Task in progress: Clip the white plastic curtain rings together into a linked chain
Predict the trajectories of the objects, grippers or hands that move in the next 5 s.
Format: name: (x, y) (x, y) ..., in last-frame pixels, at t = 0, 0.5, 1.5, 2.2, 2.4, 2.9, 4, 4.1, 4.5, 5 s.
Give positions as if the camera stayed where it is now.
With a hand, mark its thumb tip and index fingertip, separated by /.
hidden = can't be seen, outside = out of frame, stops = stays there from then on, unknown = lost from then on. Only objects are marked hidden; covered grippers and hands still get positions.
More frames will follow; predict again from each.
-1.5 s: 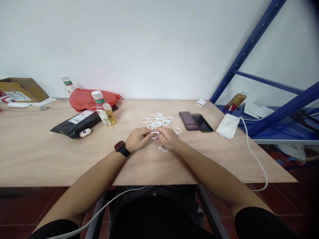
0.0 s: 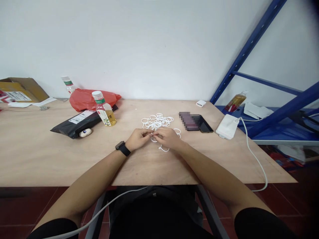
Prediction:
white plastic curtain ring: hidden hidden hidden (166, 128) (156, 134) (153, 133) (150, 135) (150, 135) (151, 128) hidden
left hand: (153, 134)/(156, 133) (149, 135)/(154, 133) (151, 133)/(154, 129) (153, 135)/(156, 131) (153, 135)/(155, 130) (151, 132)/(152, 129) (146, 133)/(151, 132) (145, 133)/(151, 132) (148, 131)/(151, 125) (152, 135)/(155, 135)
right hand: (155, 135)/(153, 137) (154, 135)/(152, 137) (167, 127)/(162, 124) (168, 126)/(167, 126) (157, 131)/(156, 132) (157, 131)/(157, 132) (153, 137)/(150, 133) (153, 138)/(150, 134) (159, 129)/(156, 127) (163, 141)/(157, 143)

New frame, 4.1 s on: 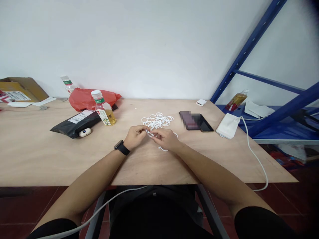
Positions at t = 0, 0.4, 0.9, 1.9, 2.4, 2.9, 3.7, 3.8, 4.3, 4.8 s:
white plastic curtain ring: (159, 138) (159, 138) (159, 138) (157, 140) (155, 138) (152, 138) (159, 137) (159, 137) (161, 138) (163, 136)
white plastic curtain ring: (150, 134) (151, 127) hidden hidden hidden hidden hidden hidden hidden hidden
left hand: (145, 132)/(150, 132) (148, 130)/(151, 124) (151, 135)/(155, 134) (152, 137)/(155, 139) (152, 136)/(155, 136) (149, 137)/(153, 139) (150, 132)/(153, 130) (150, 134)/(154, 133) (155, 140)/(159, 137) (151, 131)/(151, 129)
right hand: (152, 137)/(149, 133) (158, 128)/(156, 126) (163, 141)/(157, 142) (155, 138)/(154, 138) (155, 135)/(153, 137) (152, 138)/(150, 137) (159, 134)/(154, 134) (161, 136)/(155, 136) (173, 136)/(168, 136) (166, 133)/(163, 133)

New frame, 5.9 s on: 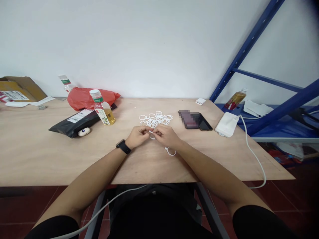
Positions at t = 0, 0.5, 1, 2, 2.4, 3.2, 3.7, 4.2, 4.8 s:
white plastic curtain ring: (171, 151) (171, 151) (171, 151) (165, 145) (154, 143) (152, 135) (151, 135) (152, 134) (152, 125)
white plastic curtain ring: (152, 135) (151, 136) (150, 133) (159, 135) hidden hidden hidden hidden hidden
left hand: (149, 133)/(154, 130) (147, 134)/(152, 132) (147, 132)/(151, 133) (150, 132)/(153, 132) (153, 136)/(155, 138) (150, 134)/(154, 133) (149, 135)/(154, 133) (150, 133)/(154, 132) (151, 123)/(154, 121)
right hand: (154, 133)/(155, 135) (152, 135)/(153, 136) (152, 135)/(151, 136) (163, 144)/(164, 146) (155, 141)/(155, 142) (154, 134)/(151, 133) (153, 134)/(151, 133) (153, 133)/(151, 131) (154, 124)/(153, 123)

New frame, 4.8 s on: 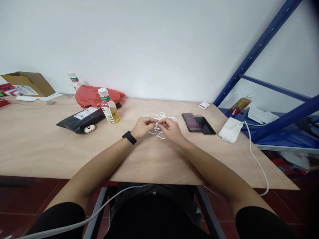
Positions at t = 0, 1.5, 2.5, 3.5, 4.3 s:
pile of white curtain rings: (160, 118) (161, 125) (163, 121) (163, 116) (163, 116)
left hand: (155, 124)/(158, 122) (160, 138)/(159, 118) (159, 125)/(151, 128) (155, 122)/(156, 118) (159, 121)/(159, 121)
right hand: (158, 125)/(157, 124) (162, 137)/(161, 119) (169, 121)/(171, 123) (172, 120)/(168, 118) (162, 122)/(159, 120)

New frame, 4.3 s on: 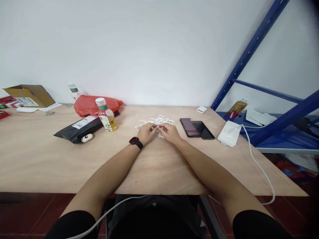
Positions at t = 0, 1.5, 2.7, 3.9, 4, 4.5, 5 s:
white plastic curtain ring: (158, 129) (156, 147) stops
white plastic curtain ring: hidden hidden (158, 129) (166, 145) stops
right hand: (160, 128)/(157, 126) (156, 138)/(153, 139) (159, 129)/(158, 129) (170, 127)/(166, 126) (167, 127)/(165, 126) (171, 128)/(166, 126) (167, 126)/(165, 125)

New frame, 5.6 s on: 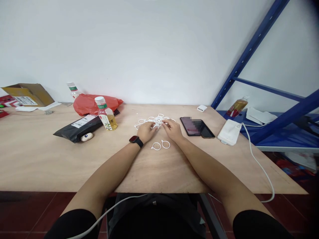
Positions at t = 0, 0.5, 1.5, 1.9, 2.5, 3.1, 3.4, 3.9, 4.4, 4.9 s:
white plastic curtain ring: (158, 124) (160, 124) (158, 124) (158, 125) (159, 126) (163, 133) (164, 138) stops
left hand: (157, 127)/(156, 125) (153, 121)/(153, 123) (155, 125)/(156, 122) (158, 126)/(158, 125) (158, 126)/(159, 127) (151, 130)/(153, 129) (153, 130)/(154, 129) (156, 127)/(158, 125) (159, 127)/(159, 127) (159, 128)/(159, 129)
right hand: (163, 124)/(161, 122) (163, 126)/(161, 125) (162, 124)/(159, 123) (160, 126)/(156, 125) (160, 126)/(158, 125) (163, 129)/(162, 131) (162, 125)/(164, 129) (161, 127)/(158, 124) (160, 128)/(157, 127) (160, 128)/(158, 130)

